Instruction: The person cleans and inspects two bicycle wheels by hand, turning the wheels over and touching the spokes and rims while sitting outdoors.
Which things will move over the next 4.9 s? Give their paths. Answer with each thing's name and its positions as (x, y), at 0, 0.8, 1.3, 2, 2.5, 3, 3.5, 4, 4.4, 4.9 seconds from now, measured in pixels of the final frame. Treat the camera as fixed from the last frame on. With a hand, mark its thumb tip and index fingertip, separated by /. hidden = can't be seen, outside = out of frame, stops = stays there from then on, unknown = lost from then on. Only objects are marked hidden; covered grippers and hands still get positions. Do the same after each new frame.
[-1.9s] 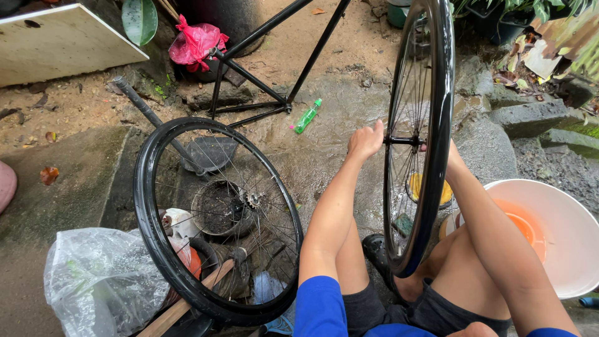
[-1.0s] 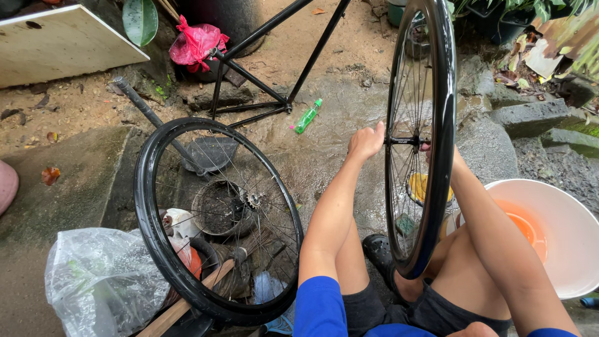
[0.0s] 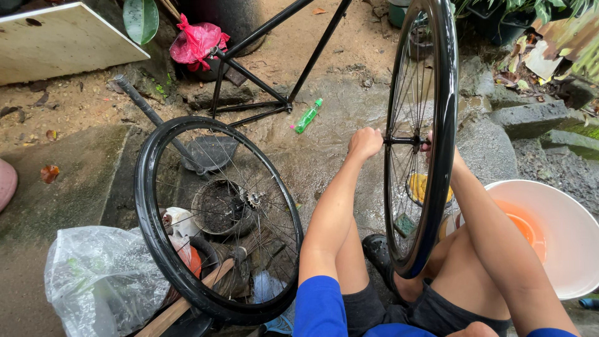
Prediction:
black bicycle front wheel: (416, 140) (417, 141) (417, 141) (416, 141) (418, 138) (421, 133) (429, 125) stops
left hand: (378, 128)/(373, 139) (378, 130)/(372, 140) (378, 130)/(373, 140) (373, 115)/(375, 147) (367, 110)/(380, 139) (365, 107)/(382, 134) (387, 113)/(391, 130) (393, 116)/(392, 135) (389, 108)/(392, 130) (393, 116)/(394, 132)
right hand: (429, 131)/(428, 144) (428, 131)/(429, 145) (429, 130)/(428, 147) (438, 126)/(430, 147) (432, 129)/(428, 139) (443, 121)/(437, 139) (453, 115)/(446, 133) (458, 116)/(461, 131) (456, 116)/(455, 131) (456, 113)/(449, 132)

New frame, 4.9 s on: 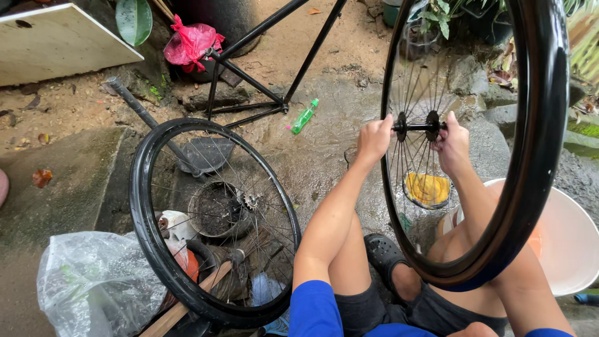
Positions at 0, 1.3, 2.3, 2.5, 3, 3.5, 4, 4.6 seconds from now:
black bicycle front wheel: (430, 126) (421, 130) (422, 129) (422, 130) (407, 132) (420, 134) stops
left hand: (390, 115)/(392, 131) (382, 115)/(381, 127) (377, 114)/(382, 133) (378, 116)/(380, 133) (377, 117)/(380, 137) (380, 120)/(378, 138) (383, 122)/(379, 135) (377, 124)/(374, 141)
right hand: (453, 112)/(446, 131) (435, 121)/(437, 139) (434, 120)/(438, 135) (441, 124)/(436, 131) (434, 124)/(437, 139) (440, 128)/(435, 136) (434, 126)/(435, 137) (437, 126)/(433, 132)

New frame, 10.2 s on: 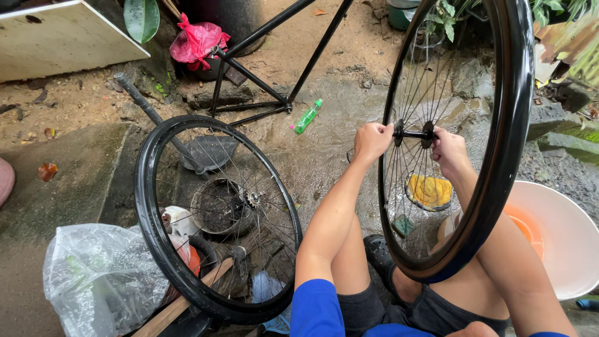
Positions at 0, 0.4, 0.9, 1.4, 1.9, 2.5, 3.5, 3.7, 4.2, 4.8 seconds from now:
black bicycle front wheel: (426, 136) (425, 135) (426, 135) (427, 139) (426, 138) (428, 135) (429, 132) (431, 131) (439, 128) (436, 132)
left hand: (392, 125)/(387, 133) (395, 127)/(388, 134) (394, 127)/(387, 134) (392, 129)/(383, 147) (384, 126)/(385, 142) (382, 125)/(380, 145) (386, 122)/(385, 133) (387, 125)/(386, 126) (394, 121)/(394, 117) (395, 115)/(387, 134)
right hand: (437, 128)/(437, 138) (434, 126)/(433, 138) (435, 128)/(430, 139) (436, 134)/(437, 147) (443, 131)/(448, 145) (444, 127)/(452, 143) (447, 131)/(446, 142) (446, 137)/(443, 135) (454, 131)/(448, 129) (458, 123)/(456, 145)

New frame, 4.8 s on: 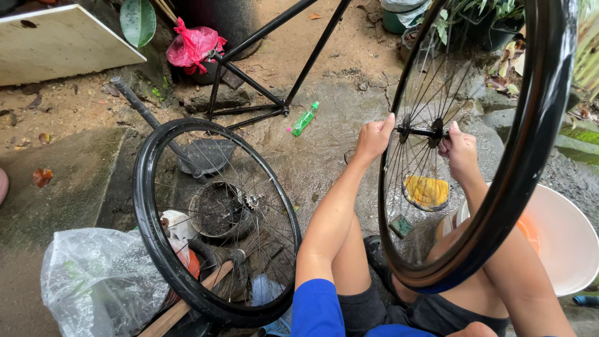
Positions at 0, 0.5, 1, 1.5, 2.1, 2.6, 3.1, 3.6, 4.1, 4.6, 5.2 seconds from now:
left hand: (393, 116)/(385, 135) (393, 124)/(387, 129) (393, 121)/(381, 141) (391, 119)/(384, 137) (393, 118)/(391, 132) (390, 117)/(387, 131) (389, 119)/(383, 133) (390, 117)/(383, 136) (389, 125)/(384, 128) (386, 126)/(383, 126) (392, 124)/(384, 132)
right hand: (454, 124)/(453, 146) (448, 126)/(445, 134) (453, 119)/(453, 139) (453, 121)/(450, 140) (453, 124)/(447, 137) (450, 122)/(440, 133) (446, 122)/(438, 129) (453, 120)/(447, 137) (444, 125)/(439, 125) (441, 130)/(438, 125) (449, 124)/(439, 129)

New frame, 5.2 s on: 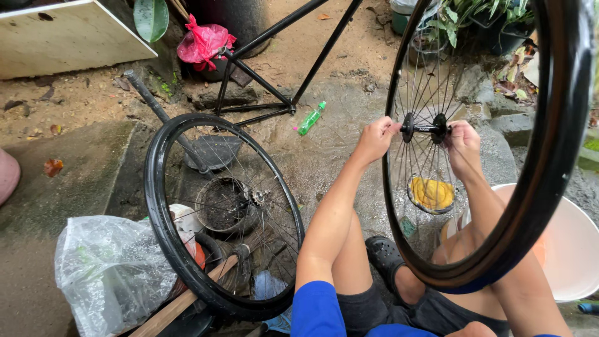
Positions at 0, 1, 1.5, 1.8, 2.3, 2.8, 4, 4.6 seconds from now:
left hand: (399, 124)/(392, 132) (398, 126)/(393, 127) (396, 117)/(387, 136) (397, 119)/(389, 137) (390, 116)/(386, 132) (401, 119)/(391, 136) stops

